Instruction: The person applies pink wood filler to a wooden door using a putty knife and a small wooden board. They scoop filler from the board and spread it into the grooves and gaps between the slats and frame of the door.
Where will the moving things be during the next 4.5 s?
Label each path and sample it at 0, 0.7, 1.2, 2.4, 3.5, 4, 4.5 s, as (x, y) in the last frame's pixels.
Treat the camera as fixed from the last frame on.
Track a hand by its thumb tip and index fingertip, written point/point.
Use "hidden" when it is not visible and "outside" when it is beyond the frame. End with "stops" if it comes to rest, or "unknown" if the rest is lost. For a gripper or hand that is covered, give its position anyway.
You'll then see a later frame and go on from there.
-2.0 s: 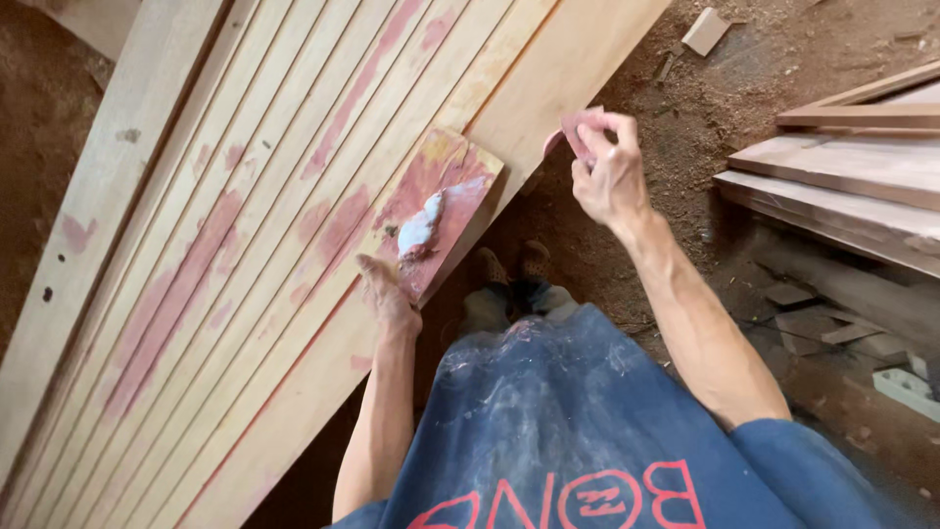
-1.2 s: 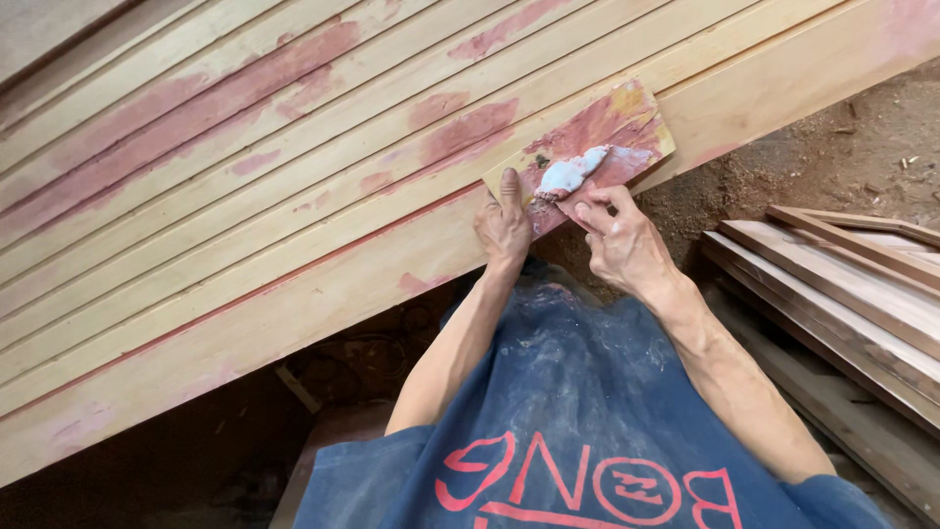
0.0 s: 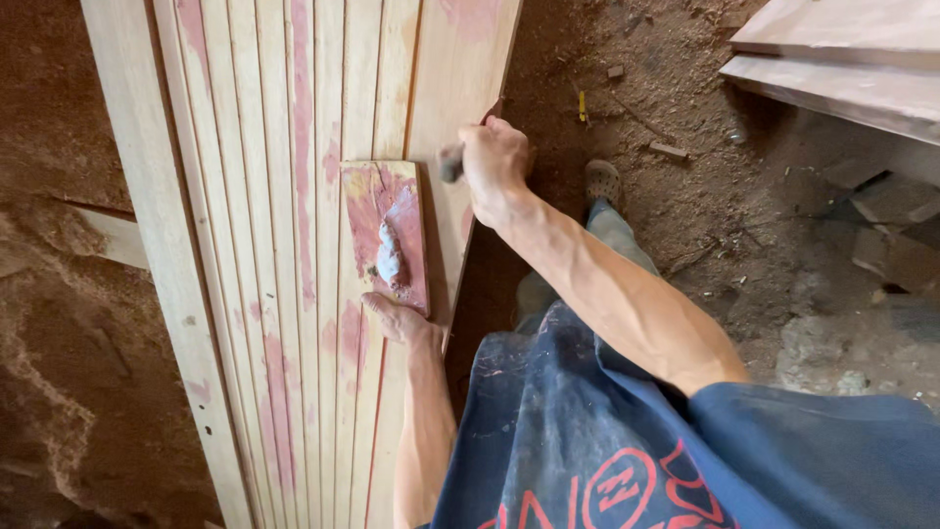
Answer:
putty knife: (470, 140) (505, 210) (529, 140) (517, 109) (510, 237) (483, 131) (498, 154)
right hand: (468, 145)/(474, 128) (503, 218)/(490, 179) (517, 148)/(515, 98) (510, 133)/(510, 74) (509, 247)/(489, 209) (462, 112)/(479, 113) (493, 169)/(493, 127)

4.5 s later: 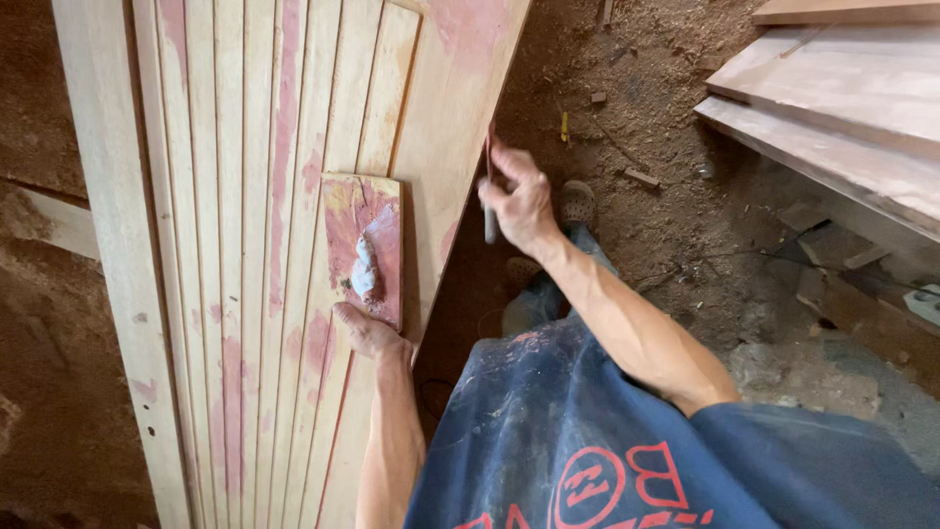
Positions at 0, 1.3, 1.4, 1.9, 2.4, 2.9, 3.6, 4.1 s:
small wooden mixing board with filler: (363, 253) (386, 245) (388, 247) (394, 244) (385, 259) (360, 368) outside outside
putty knife: (489, 176) outside outside (465, 6) (500, 7) (356, 292) (393, 470) (362, 489)
left hand: (335, 303)/(372, 313) (349, 297)/(387, 312) (350, 297)/(389, 314) (357, 297)/(394, 309) (379, 315)/(403, 297) (394, 417)/(403, 372) outside outside
right hand: (482, 190)/(486, 149) outside outside (452, 5)/(448, 13) (480, 29)/(475, 20) (368, 305)/(337, 300) (401, 459)/(391, 479) (370, 497)/(358, 487)

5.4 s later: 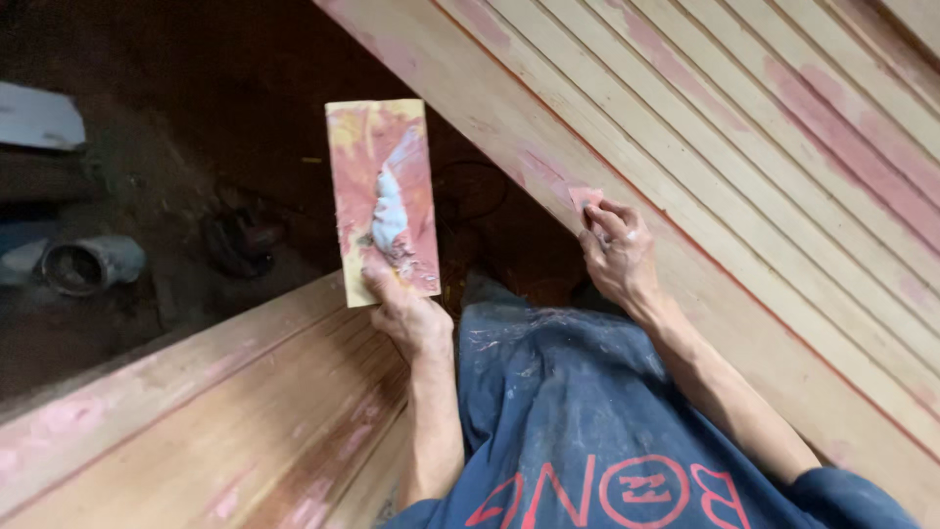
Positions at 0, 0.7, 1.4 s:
small wooden mixing board with filler: (382, 201) (345, 139) (354, 154)
putty knife: (593, 215) (541, 192) (563, 186)
left hand: (371, 263)/(375, 247) (303, 183)/(328, 189) (310, 198)/(332, 200)
right hand: (586, 229)/(590, 204) (521, 200)/(533, 195) (562, 211)/(550, 193)

